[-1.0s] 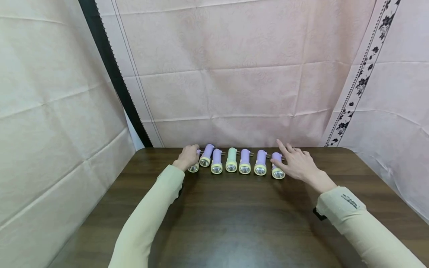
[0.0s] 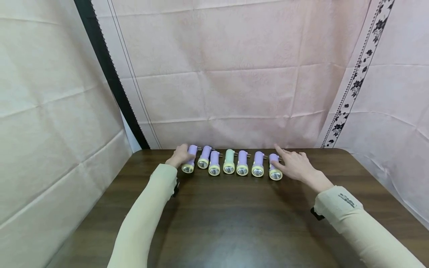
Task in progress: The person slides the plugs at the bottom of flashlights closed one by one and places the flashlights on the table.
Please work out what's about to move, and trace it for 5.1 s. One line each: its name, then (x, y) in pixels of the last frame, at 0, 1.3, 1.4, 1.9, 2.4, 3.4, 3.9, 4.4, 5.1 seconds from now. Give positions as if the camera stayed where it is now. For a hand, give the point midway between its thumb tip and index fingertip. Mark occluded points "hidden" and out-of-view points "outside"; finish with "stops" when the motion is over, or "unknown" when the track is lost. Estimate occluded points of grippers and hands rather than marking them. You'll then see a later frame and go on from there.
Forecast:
purple flashlight: (190, 159) (219, 162) (220, 163) (224, 164) (227, 165) (230, 165) (232, 166) (230, 169) (200, 176)
left hand: (190, 154) (220, 157) (221, 158) (226, 161) (230, 162) (234, 162) (236, 163) (235, 165) (204, 171)
right hand: (272, 152) (262, 152) (261, 153) (254, 157) (246, 161) (247, 161) (246, 161) (245, 161) (251, 159)

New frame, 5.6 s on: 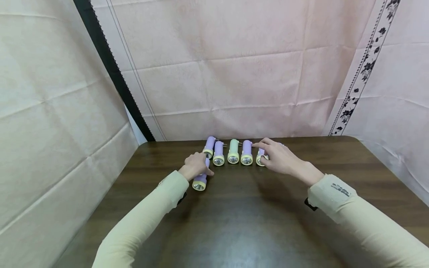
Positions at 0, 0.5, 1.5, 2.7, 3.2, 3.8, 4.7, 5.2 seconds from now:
purple flashlight: (209, 147) (209, 147) (209, 148) (222, 143) (228, 146) (233, 149) (238, 148) (239, 149)
left hand: (207, 167) (208, 166) (207, 147) (220, 144) (226, 147) (233, 151) (239, 150) (241, 150)
right hand: (256, 151) (258, 153) (262, 157) (262, 155) (255, 151) (251, 151) (254, 149) (255, 149)

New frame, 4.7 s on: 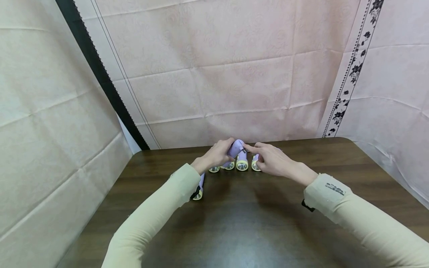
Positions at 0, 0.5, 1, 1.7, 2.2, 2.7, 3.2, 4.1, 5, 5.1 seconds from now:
purple flashlight: (233, 152) (234, 152) (235, 155) (221, 163) (212, 179) stops
left hand: (234, 153) (236, 154) (237, 156) (225, 157) (218, 170) (217, 172) (217, 173) (218, 177) (218, 152) (217, 149)

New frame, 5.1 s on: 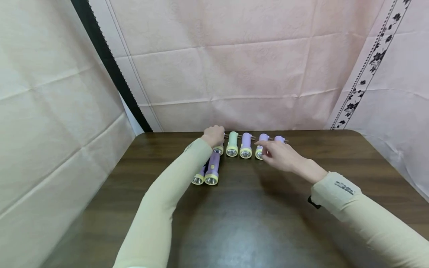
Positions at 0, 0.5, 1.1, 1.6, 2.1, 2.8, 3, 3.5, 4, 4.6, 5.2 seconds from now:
purple flashlight: (219, 144) (219, 144) (217, 137) (217, 130) (225, 134) (236, 134) (238, 135) (240, 135) (242, 136) (244, 139) (231, 154)
left hand: (220, 137) (221, 136) (217, 130) (218, 125) (225, 133) (236, 134) (238, 135) (241, 136) (244, 137) (247, 139) (237, 145)
right hand: (258, 149) (261, 149) (262, 146) (262, 140) (259, 143) (256, 140) (255, 140) (256, 138) (258, 137) stops

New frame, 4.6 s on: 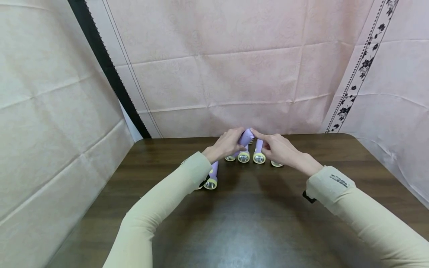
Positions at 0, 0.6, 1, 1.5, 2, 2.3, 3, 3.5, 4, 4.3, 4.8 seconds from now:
purple flashlight: (241, 142) (229, 157) (226, 170) (225, 174) stops
green flashlight: (230, 153) (230, 153) (230, 153) (230, 153) (230, 153) (230, 153) (230, 153) (234, 148) (229, 138) (225, 134) (225, 138)
left hand: (245, 143) (235, 149) (233, 158) (231, 163) (231, 165) (232, 165) (234, 141) (234, 140) (228, 135) (224, 133) (221, 137)
right hand: (256, 139) (258, 140) (256, 143) (258, 145) (259, 146) (259, 146) (265, 146) (269, 147) (270, 147) (268, 143) (265, 146)

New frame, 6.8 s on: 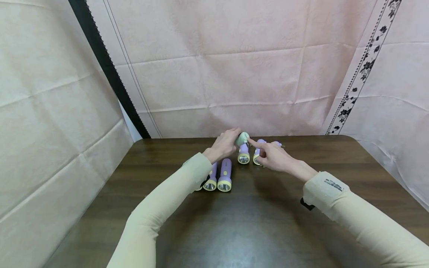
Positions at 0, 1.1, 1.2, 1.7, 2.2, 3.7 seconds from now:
green flashlight: (239, 141) (241, 144) (241, 144) (238, 149) (241, 173) (238, 176)
left hand: (237, 142) (242, 145) (242, 145) (243, 143) (248, 158) (248, 147)
right hand: (251, 148) (251, 146) (251, 146) (253, 141) (258, 143) (264, 147)

